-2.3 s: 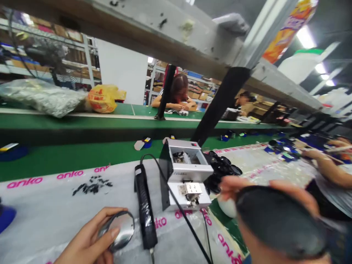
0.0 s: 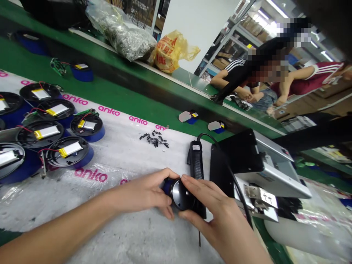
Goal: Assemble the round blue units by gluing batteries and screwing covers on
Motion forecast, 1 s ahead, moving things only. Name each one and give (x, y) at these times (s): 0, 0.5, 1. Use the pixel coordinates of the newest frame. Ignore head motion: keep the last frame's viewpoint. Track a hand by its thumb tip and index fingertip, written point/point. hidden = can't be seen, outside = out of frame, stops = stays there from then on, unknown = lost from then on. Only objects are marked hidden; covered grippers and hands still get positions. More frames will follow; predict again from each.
round blue unit with wired circuit board: (175, 192) (180, 197) (185, 202)
round black cover: (183, 194) (185, 199) (187, 204)
right hand: (182, 206)/(179, 178) (189, 201)/(197, 169) outside

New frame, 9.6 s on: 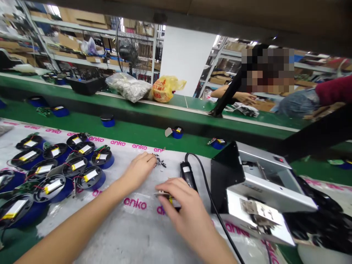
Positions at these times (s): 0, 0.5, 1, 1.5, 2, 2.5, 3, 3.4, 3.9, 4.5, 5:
left hand: (159, 166)/(158, 164) (168, 178)/(166, 177) (169, 183)/(168, 181) (169, 182)/(168, 180) (169, 184)/(168, 184) (171, 192)/(173, 178) (176, 221)/(180, 177) (176, 217)/(179, 200) (174, 195)/(178, 198) unknown
right hand: (162, 196)/(155, 189) (174, 187)/(169, 185) (174, 186)/(171, 187) (173, 187)/(170, 187) (173, 187)/(170, 188) (174, 187)/(173, 182) (178, 193)/(174, 179) (182, 213)/(181, 196) (182, 205)/(182, 192) (238, 225)/(254, 202) outside

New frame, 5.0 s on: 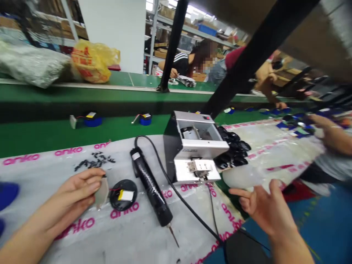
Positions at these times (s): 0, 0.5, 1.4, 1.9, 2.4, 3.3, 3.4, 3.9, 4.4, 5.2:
round blue unit with wired circuit board: (123, 196) (118, 197) (114, 197) (121, 195) (123, 196) (120, 199) (119, 199) (115, 198) (120, 194) (121, 191)
white glue bottle with red nozzle: (246, 177) (235, 160) (177, 167) (224, 176) (250, 182) (245, 179) stops
left hand: (102, 184)/(102, 172) (100, 183)/(104, 176) (102, 184)/(106, 176) (104, 183)/(106, 176) (112, 188)/(111, 182) (117, 188)/(114, 181) (119, 190)/(115, 182) (124, 213)/(124, 174) (122, 191)/(129, 176) (126, 196)/(130, 175)
right hand: (268, 173)/(253, 186) (225, 173)/(202, 136) (144, 171)/(163, 145) unknown

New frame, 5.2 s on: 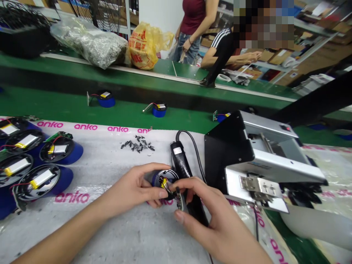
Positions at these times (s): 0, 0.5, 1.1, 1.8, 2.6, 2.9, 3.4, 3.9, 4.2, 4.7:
round blue unit with wired circuit board: (166, 183) (163, 185) (159, 183) (162, 187) (164, 185) (166, 185) (168, 192) (170, 198) stops
round black cover: hidden hidden hidden hidden hidden hidden hidden outside (216, 223) (194, 208)
left hand: (172, 191)/(172, 169) (170, 181)/(170, 174) (161, 197)/(170, 172) (165, 181)/(168, 169) (166, 179)/(169, 169) (170, 180)/(165, 167) unknown
right hand: (181, 210)/(174, 189) (177, 207)/(170, 185) (166, 193)/(163, 181) (169, 191)/(160, 177) (171, 185)/(164, 172) (187, 216)/(182, 192) (270, 179)/(276, 173) outside (201, 234)/(205, 213) (182, 222)/(177, 202)

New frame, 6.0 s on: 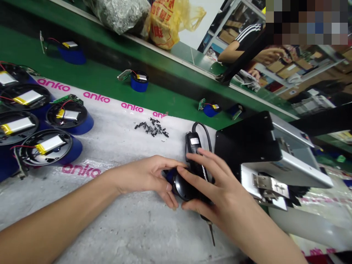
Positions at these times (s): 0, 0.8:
left hand: (183, 194)/(196, 176) (197, 192)/(187, 172)

